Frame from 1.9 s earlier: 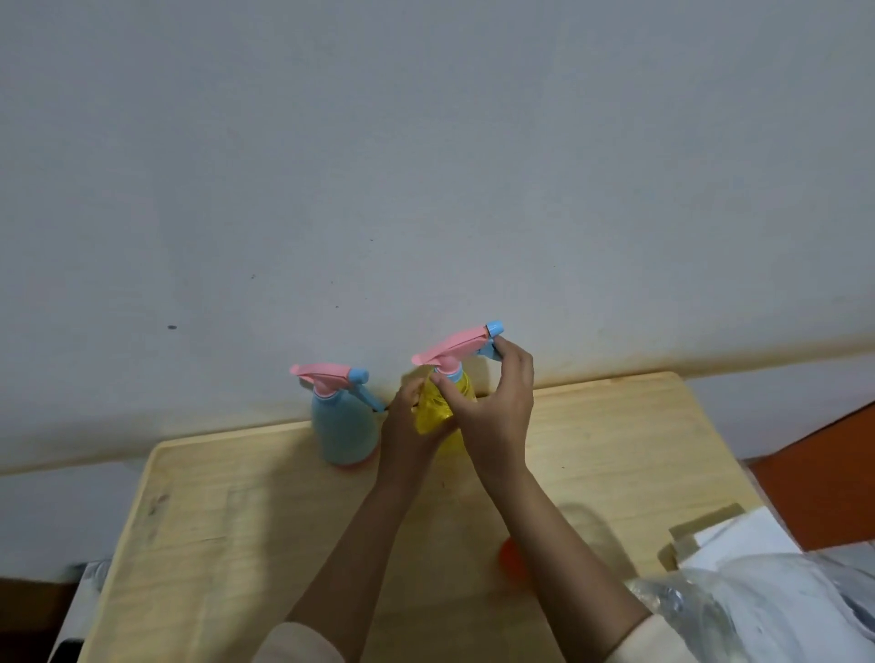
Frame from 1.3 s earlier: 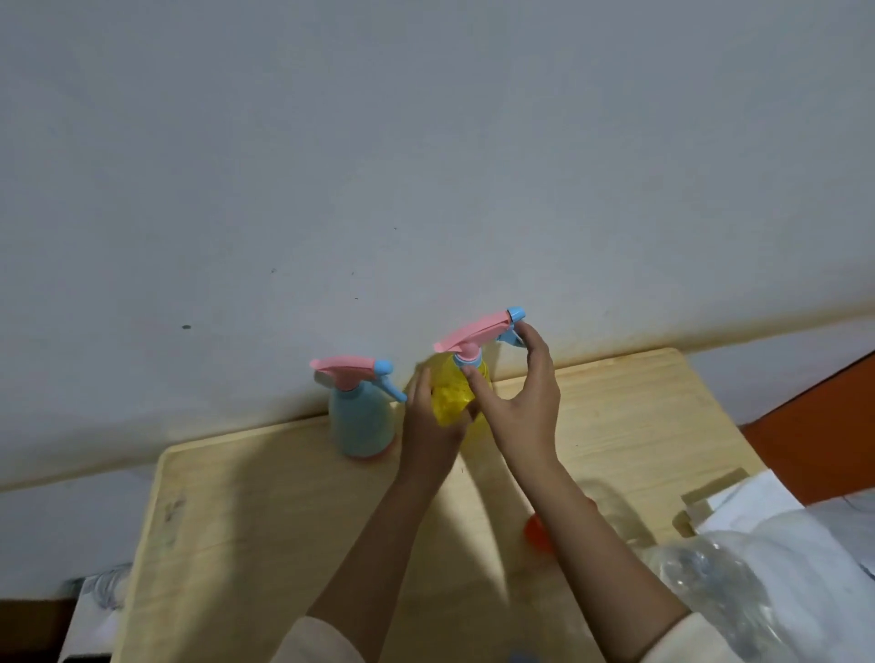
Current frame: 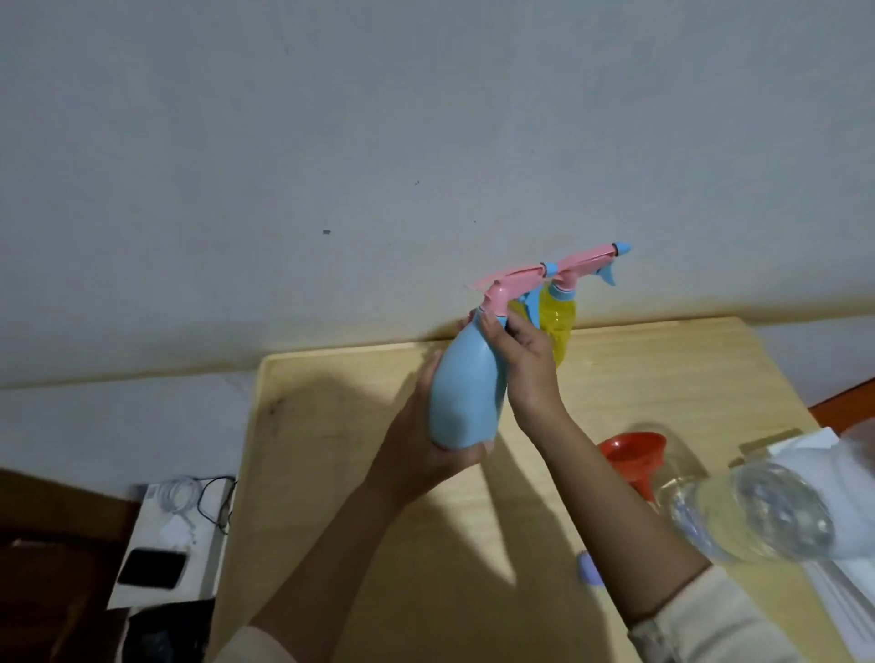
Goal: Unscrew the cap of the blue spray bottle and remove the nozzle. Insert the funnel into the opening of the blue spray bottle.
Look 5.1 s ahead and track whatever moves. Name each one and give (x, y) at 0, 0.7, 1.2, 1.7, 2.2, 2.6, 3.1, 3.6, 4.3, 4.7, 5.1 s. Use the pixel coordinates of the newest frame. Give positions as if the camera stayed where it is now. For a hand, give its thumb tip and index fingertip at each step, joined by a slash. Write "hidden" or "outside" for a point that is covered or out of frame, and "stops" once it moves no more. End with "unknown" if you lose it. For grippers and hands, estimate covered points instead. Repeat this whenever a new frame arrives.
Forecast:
blue spray bottle body: (468, 388) (561, 479) (558, 481) (513, 490) (430, 495) (463, 518) (457, 510) (460, 525) (456, 523) (462, 537) (456, 540)
pink and blue spray nozzle: (514, 286) (653, 369) (744, 405) (758, 393) (852, 394) (545, 497) (524, 496) (576, 554) stops
red funnel: (634, 458) (634, 458) (634, 458) (634, 458) (634, 458) (634, 458) (634, 458) (634, 458) (605, 445) (508, 455) (469, 494)
left hand: (493, 446)/(444, 350) (595, 550)/(514, 416) (595, 557)/(507, 414) (545, 554)/(470, 431) (479, 535)/(405, 457) (500, 568)/(432, 483) (488, 550)/(434, 480) (492, 549)/(433, 479) (487, 553)/(422, 475) (490, 558)/(439, 481) (490, 560)/(436, 490)
right hand: (479, 311)/(469, 323) (605, 363)/(595, 343) (590, 378)/(590, 364) (588, 342)/(564, 341) (672, 331)/(657, 332) (517, 505)/(529, 527) (502, 508)/(520, 503) (571, 472)/(611, 441) (573, 456)/(634, 411) (487, 503)/(538, 411) (445, 559)/(486, 441)

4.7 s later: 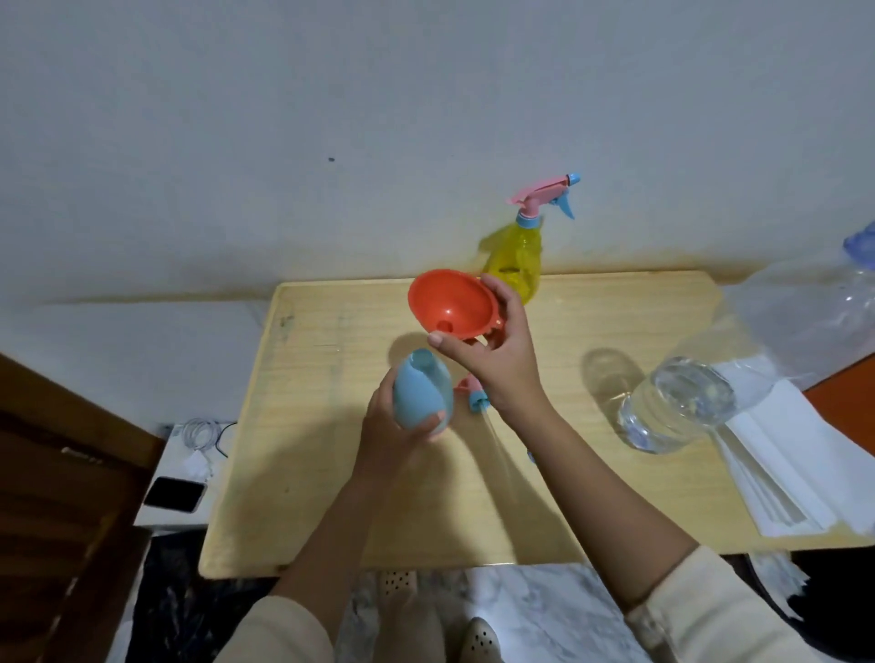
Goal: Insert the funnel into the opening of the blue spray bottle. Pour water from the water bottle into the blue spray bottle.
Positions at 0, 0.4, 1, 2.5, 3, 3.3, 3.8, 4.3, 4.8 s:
red funnel: (453, 306) (423, 338) stops
clear plastic water bottle: (745, 349) (745, 349) (745, 349) (641, 370) (640, 389) (648, 386) (660, 378) (662, 370) (665, 370)
left hand: (445, 412)/(411, 362) (446, 416)/(410, 377) (440, 421)/(412, 374) (632, 344)/(546, 306) (583, 362)/(512, 354) (566, 364)/(506, 361) (562, 359)/(506, 362) stops
right hand: (434, 341)/(480, 279) (401, 381)/(442, 309) (400, 382)/(461, 310) (645, 432)/(660, 330) (656, 444)/(653, 340) (660, 439)/(650, 331) (670, 424)/(653, 316) (674, 417)/(656, 307) (672, 415)/(655, 305)

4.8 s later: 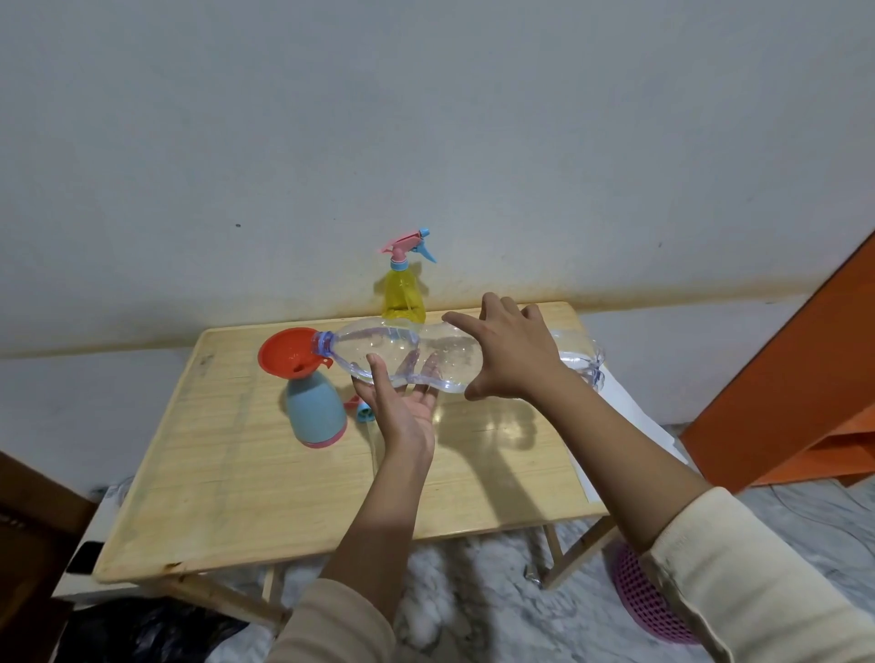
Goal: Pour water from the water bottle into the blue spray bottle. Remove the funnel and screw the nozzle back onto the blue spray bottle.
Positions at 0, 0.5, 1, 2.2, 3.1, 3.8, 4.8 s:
red funnel: (293, 353) (293, 353) (293, 353) (293, 353) (293, 353) (293, 353) (300, 303)
clear plastic water bottle: (457, 357) (457, 358) (455, 374) (529, 324) (535, 333) stops
left hand: (379, 352)/(359, 367) (377, 354)/(357, 366) (381, 358)/(361, 360) (556, 323)/(512, 257) (557, 338)/(517, 273) (313, 435)/(294, 416) (313, 401)/(306, 375)
right hand: (463, 389)/(445, 311) (464, 389)/(443, 311) (460, 409)/(448, 329) (494, 382)/(541, 330) (501, 387)/(540, 338) (359, 405)/(393, 377) (317, 330)/(371, 296)

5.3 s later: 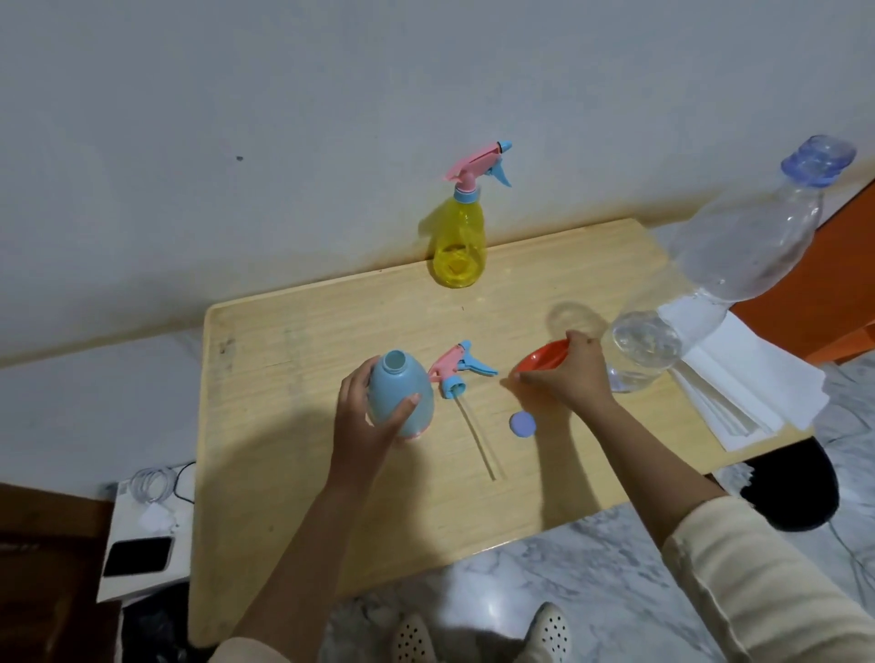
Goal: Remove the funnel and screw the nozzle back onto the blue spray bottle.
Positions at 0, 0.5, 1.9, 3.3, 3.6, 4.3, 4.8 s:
blue spray bottle body: (401, 394) (401, 393) (401, 390) (430, 328) (435, 333) (436, 332) (428, 344)
pink and blue spray nozzle: (454, 364) (454, 364) (406, 277) (472, 194) (490, 199) (481, 173) (495, 189)
red funnel: (545, 360) (570, 364) stops
left hand: (416, 398)/(385, 359) (416, 397)/(385, 358) (415, 394)/(380, 356) (464, 377)/(402, 269) (473, 380)/(400, 263) (475, 378)/(403, 255) (454, 409)/(387, 261)
right hand: (513, 373)/(565, 329) (497, 357)/(509, 332) (385, 312)/(393, 291) (450, 227)/(429, 221) (454, 224)/(440, 217) (439, 229)/(458, 224) (466, 227)/(440, 234)

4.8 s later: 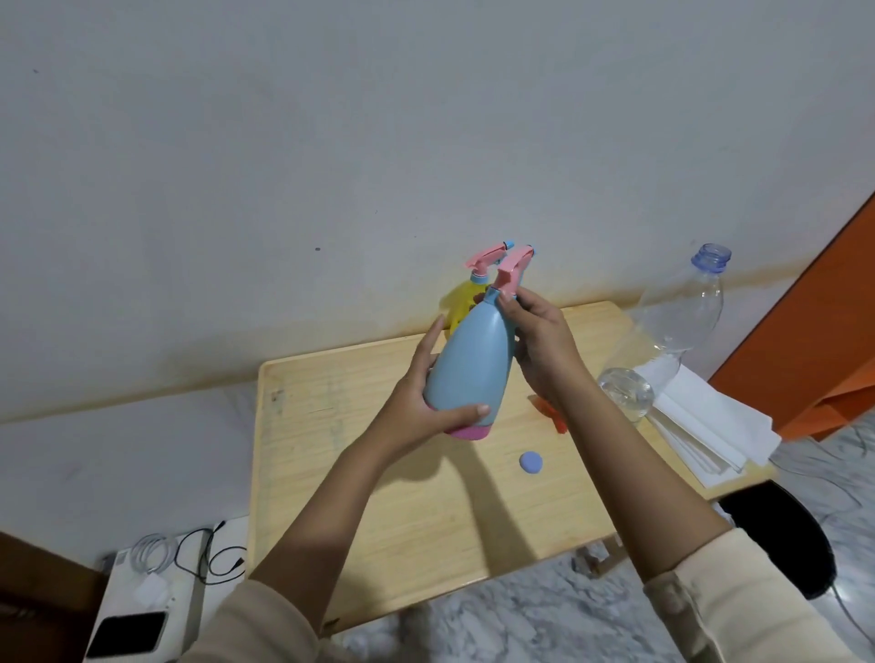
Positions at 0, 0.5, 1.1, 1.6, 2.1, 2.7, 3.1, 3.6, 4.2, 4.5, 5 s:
blue spray bottle body: (472, 366) (471, 366) (457, 409) (445, 485) (437, 557) (437, 559) (438, 565) (411, 499) (410, 367) (409, 340) (403, 327)
pink and blue spray nozzle: (514, 269) (499, 281) (472, 323) (440, 382) (408, 448) (396, 450) (382, 461) (390, 396) (422, 302) (415, 281) (410, 277)
left hand: (492, 409)/(446, 311) (494, 412)/(440, 330) (491, 440)/(428, 379) (463, 494)/(421, 455) (362, 552)/(337, 566) (337, 556)/(323, 569) (332, 556)/(315, 569) (351, 499)/(356, 487) (426, 390)/(410, 346) (425, 354)/(412, 318) (408, 344)/(388, 320)
right hand: (497, 291)/(479, 296) (478, 301)/(467, 307) (461, 344)/(466, 342) (417, 383)/(431, 387) (399, 466)/(413, 469) (390, 472)/(379, 472) (375, 480)/(379, 478) (376, 418)/(376, 405) (391, 321)/(418, 293) (400, 296)/(417, 274) (401, 282)/(423, 275)

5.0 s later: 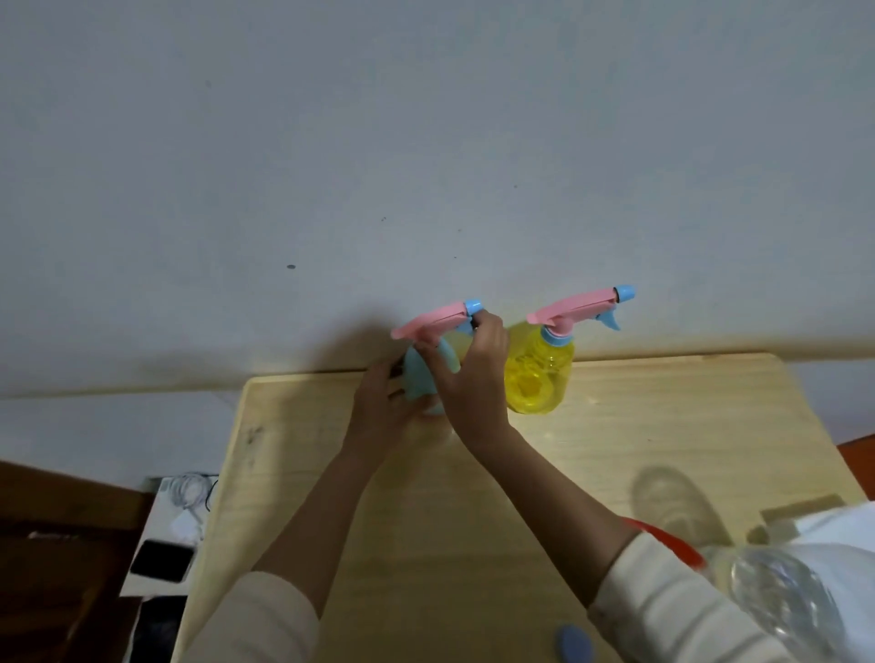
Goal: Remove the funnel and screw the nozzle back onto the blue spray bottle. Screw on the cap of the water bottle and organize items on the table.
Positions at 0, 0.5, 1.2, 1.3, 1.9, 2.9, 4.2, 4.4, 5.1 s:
red funnel: (673, 547) (673, 547) (673, 547) (673, 547) (673, 547) (673, 547) (673, 547) (673, 547) (655, 562)
clear plastic water bottle: (820, 588) (820, 588) (820, 588) (820, 588) outside (859, 570) (866, 565) (863, 567) outside
blue bottle cap: (574, 644) (574, 644) (605, 655) (610, 657) outside outside outside outside outside
left hand: (429, 403)/(407, 357) (433, 398)/(410, 363) (537, 429)/(534, 404) (720, 536)/(715, 468) outside outside outside outside (681, 595)/(695, 547)
right hand: (419, 333)/(462, 313) (425, 342)/(464, 319) (563, 497)/(585, 470) (595, 586)/(615, 555) outside/(640, 642) outside outside outside outside

